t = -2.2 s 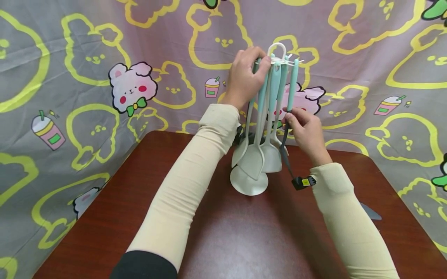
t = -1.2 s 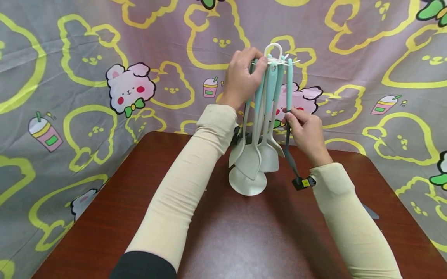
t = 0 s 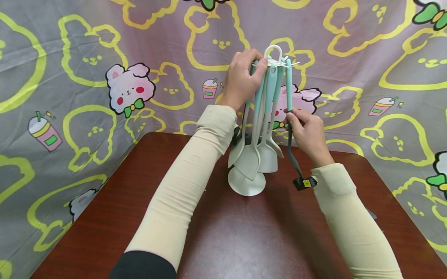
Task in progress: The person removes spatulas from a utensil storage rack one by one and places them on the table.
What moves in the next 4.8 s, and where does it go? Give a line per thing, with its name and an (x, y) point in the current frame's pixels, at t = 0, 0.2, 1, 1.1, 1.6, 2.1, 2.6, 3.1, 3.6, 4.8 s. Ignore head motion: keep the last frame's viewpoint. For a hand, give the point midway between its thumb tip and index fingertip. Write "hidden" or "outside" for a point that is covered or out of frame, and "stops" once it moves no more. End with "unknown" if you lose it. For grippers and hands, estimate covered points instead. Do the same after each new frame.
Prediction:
dark gray spatula with mint handle: (290, 124) (290, 124) (290, 124) (290, 124) (291, 124) (292, 124) (293, 124) (293, 125) (295, 124) (301, 124)
right hand: (287, 114) (287, 113) (287, 114) (287, 114) (288, 114) (289, 114) (289, 113) (290, 113) (291, 111) (298, 112)

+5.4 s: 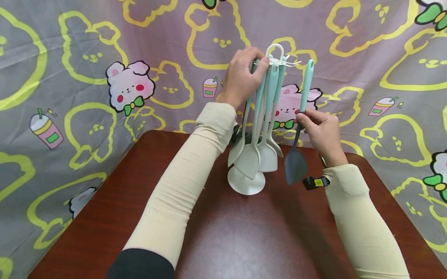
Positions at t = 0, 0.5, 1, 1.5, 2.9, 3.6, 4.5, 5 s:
dark gray spatula with mint handle: (300, 125) (304, 122) (306, 128) (305, 142) (304, 166) (305, 171) (308, 173) (310, 175)
right hand: (298, 113) (302, 111) (304, 116) (303, 131) (301, 155) (302, 159) (307, 168) (309, 169)

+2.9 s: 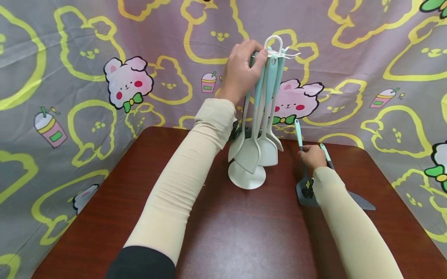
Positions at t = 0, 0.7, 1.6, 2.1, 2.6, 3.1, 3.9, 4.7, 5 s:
dark gray spatula with mint handle: (304, 162) (305, 166) (308, 168) (311, 171) (312, 173) stops
right hand: (301, 151) (303, 154) (307, 163) (309, 164) (310, 168) (310, 169) (312, 170) (314, 162) (306, 151)

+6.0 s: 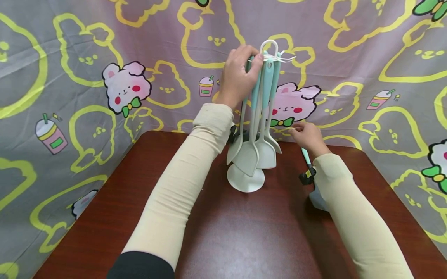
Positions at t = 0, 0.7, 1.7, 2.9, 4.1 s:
white flat-edged spatula with mint handle: (263, 117) (263, 117) (263, 117) (265, 119) (275, 119)
right hand: (291, 128) (281, 117) (269, 107) (260, 118) (273, 118)

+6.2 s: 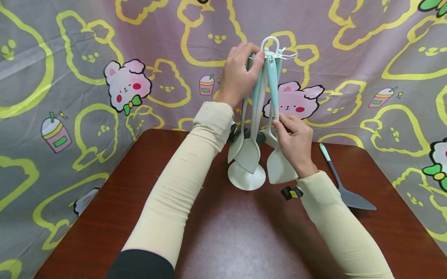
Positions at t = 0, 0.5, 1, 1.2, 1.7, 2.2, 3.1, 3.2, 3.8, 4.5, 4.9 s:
white flat-edged spatula with mint handle: (277, 119) (277, 118) (277, 118) (277, 118) (278, 118) (278, 118) (278, 120) (279, 120) (279, 120) (288, 117) (296, 117)
right hand: (274, 117) (274, 116) (274, 115) (274, 116) (275, 117) (276, 117) (276, 118) (276, 118) (277, 118) (285, 116) (293, 115)

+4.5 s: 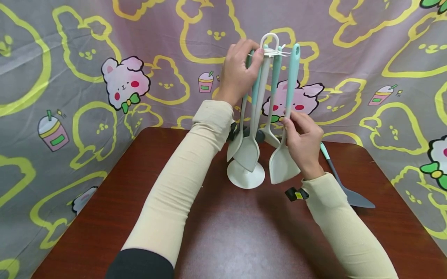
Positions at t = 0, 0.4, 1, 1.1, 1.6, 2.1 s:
white flat-edged spatula with mint handle: (288, 115) (296, 115) (321, 116) (325, 117) (345, 119) (364, 124)
right hand: (284, 114) (293, 113) (319, 113) (323, 114) (343, 113) (364, 118)

